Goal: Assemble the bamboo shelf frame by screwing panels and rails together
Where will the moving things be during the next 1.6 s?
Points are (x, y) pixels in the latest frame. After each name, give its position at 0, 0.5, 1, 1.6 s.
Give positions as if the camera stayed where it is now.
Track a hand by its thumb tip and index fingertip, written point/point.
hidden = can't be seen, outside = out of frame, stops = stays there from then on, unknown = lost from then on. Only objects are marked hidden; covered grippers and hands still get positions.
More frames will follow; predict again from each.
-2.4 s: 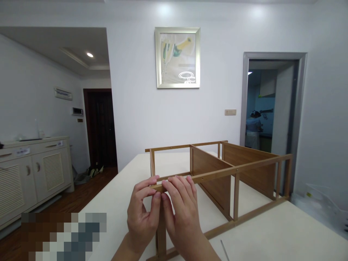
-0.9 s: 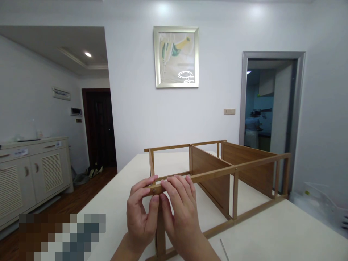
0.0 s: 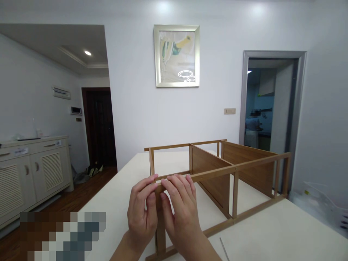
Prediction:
right hand: (169, 194)/(161, 183) (169, 194)/(161, 182) (169, 194)/(161, 182) (183, 206)/(175, 191)

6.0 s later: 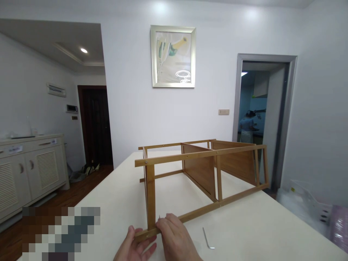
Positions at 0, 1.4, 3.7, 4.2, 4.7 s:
bamboo shelf frame: (199, 174) (199, 168) hidden (197, 167) (197, 167)
small metal screw: hidden (148, 226) (149, 235) (147, 233) (146, 231)
left hand: (135, 225)/(141, 230) (140, 226)/(141, 214) unknown
right hand: (165, 227)/(156, 229) (168, 218)/(162, 211) (149, 238)/(150, 238) (150, 235)/(149, 236) (151, 233)/(149, 235)

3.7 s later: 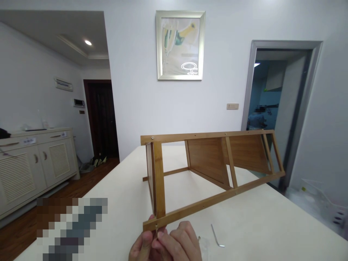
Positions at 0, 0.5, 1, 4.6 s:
right hand: (159, 236)/(159, 235) (158, 232)/(158, 233) (159, 230)/(158, 232) (160, 229)/(156, 225)

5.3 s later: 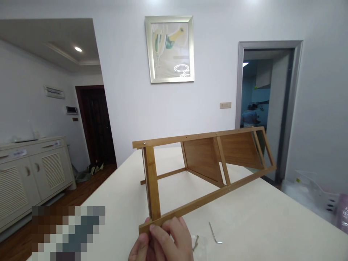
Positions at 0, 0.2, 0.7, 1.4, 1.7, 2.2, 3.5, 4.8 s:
left hand: (149, 226)/(151, 211) (151, 227)/(153, 211) (152, 227)/(153, 214) (141, 224)/(152, 214) (144, 227)/(151, 220) (154, 229)/(154, 214) (145, 220)/(152, 209) (152, 228)/(149, 213)

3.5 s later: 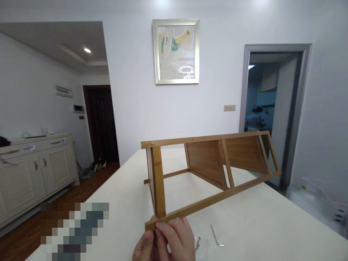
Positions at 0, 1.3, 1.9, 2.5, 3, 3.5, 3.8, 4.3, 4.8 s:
left hand: (148, 218)/(155, 208) (155, 227)/(152, 212) (150, 225)/(154, 214) (149, 221)/(152, 211) (147, 220)/(150, 212) (152, 225)/(150, 214) (147, 223)/(153, 211) (147, 220)/(150, 213) (152, 228)/(152, 214)
right hand: (163, 229)/(157, 229) (164, 228)/(159, 222) (162, 228)/(158, 227) (161, 228)/(158, 227) (163, 227)/(158, 226) (163, 228)/(157, 228) (162, 228)/(158, 228) (160, 230)/(155, 227) (157, 227)/(157, 233)

